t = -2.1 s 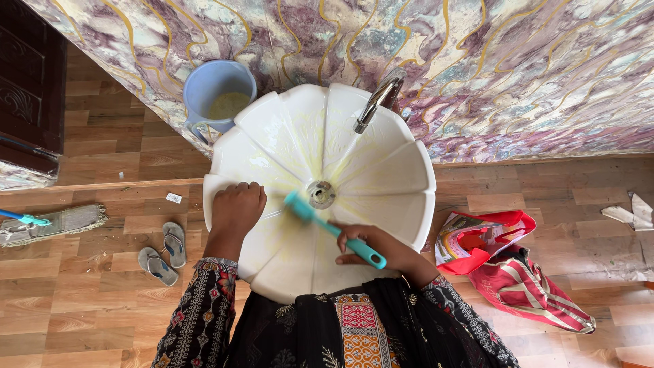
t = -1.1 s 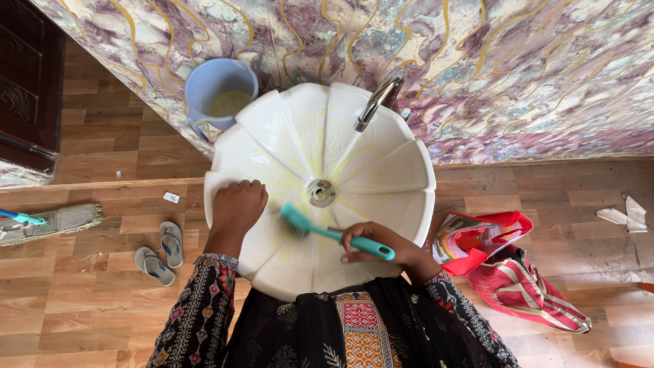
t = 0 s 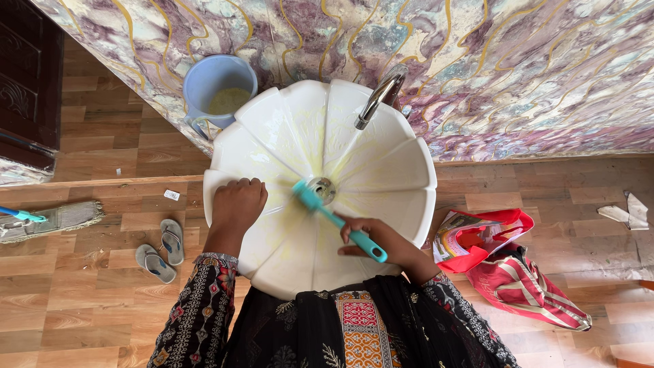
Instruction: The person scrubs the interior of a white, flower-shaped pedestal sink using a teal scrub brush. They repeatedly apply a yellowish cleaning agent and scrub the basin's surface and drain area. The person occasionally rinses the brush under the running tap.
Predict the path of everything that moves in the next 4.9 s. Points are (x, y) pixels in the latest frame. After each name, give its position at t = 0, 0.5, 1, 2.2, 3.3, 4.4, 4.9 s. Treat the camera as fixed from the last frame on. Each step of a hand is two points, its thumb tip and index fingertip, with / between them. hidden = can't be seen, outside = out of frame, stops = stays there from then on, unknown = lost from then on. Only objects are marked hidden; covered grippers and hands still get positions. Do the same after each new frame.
teal scrub brush: (339, 222) (343, 219) (332, 228) (346, 206) (380, 229) (371, 201) (363, 184)
left hand: (262, 185)/(251, 196) (262, 184)/(252, 196) (259, 186)/(253, 195) (268, 191)/(256, 202) (325, 253)/(328, 267) (344, 253)/(343, 261) (344, 248)/(345, 257)
right hand: (341, 255)/(348, 245) (340, 249)/(348, 238) (341, 264)/(345, 251) (344, 239)/(353, 228) (398, 234)/(395, 229) (400, 212)/(391, 201) (393, 198)/(387, 188)

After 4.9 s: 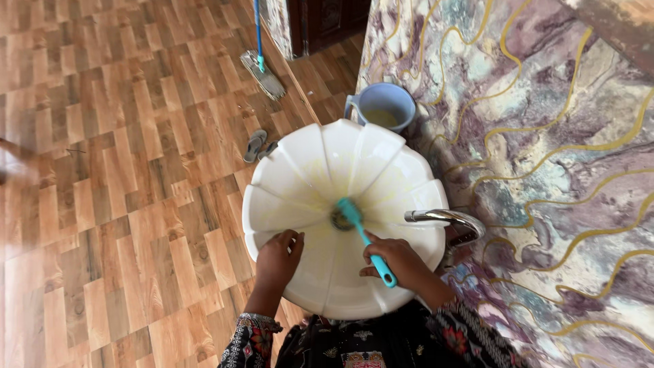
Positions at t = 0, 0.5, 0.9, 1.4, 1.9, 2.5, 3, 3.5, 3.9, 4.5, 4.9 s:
teal scrub brush: (367, 242) (377, 266) (366, 271) (380, 255) (380, 260) (380, 261) (380, 271) (382, 282) (386, 259) (379, 268) (381, 278)
left hand: (301, 235)/(296, 240) (302, 249)/(294, 258) (304, 258)/(299, 268) (306, 260)/(299, 272) (311, 264)/(303, 274) (315, 269)/(307, 281) (316, 273)/(308, 284) (320, 272)/(311, 281) (324, 269)/(315, 277) stops
right hand: (364, 276)/(372, 267) (381, 296)/(387, 280) (382, 301)/(386, 285) (382, 290)/(388, 276) (382, 291)/(387, 277) (385, 297)/(390, 282) (389, 309)/(390, 289) (394, 316)/(396, 297) (381, 295)/(390, 278) (385, 299)/(390, 282) (391, 308)/(395, 289)

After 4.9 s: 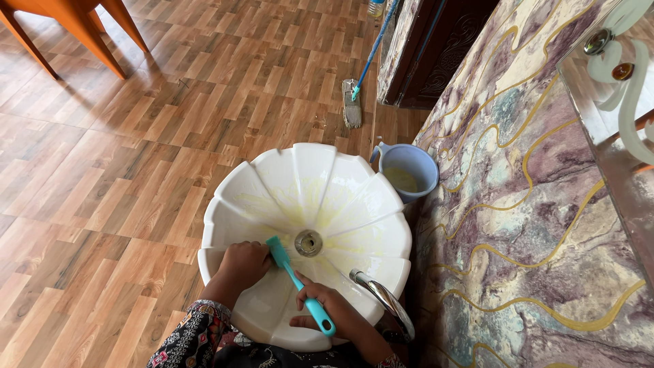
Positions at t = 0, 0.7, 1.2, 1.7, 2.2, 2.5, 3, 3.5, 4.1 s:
teal scrub brush: (299, 285) (294, 286) (308, 271) (328, 263) (295, 283) (312, 270) (295, 287) (317, 270) (250, 250)
left hand: (269, 258)/(259, 259) (269, 256)/(260, 259) (269, 254)/(260, 259) (269, 255)/(259, 259) (269, 255)/(259, 260) (269, 256)/(260, 259) (270, 256)/(260, 260) (281, 269)/(284, 260) (266, 261)/(260, 255)
right hand: (292, 317)/(304, 302) (290, 321)/(301, 303) (291, 302)/(304, 291) (298, 290)/(313, 281) (288, 315)/(300, 300) (294, 302)/(308, 289) (289, 323)/(297, 306) (296, 299)/(310, 287) (302, 287)/(313, 268)

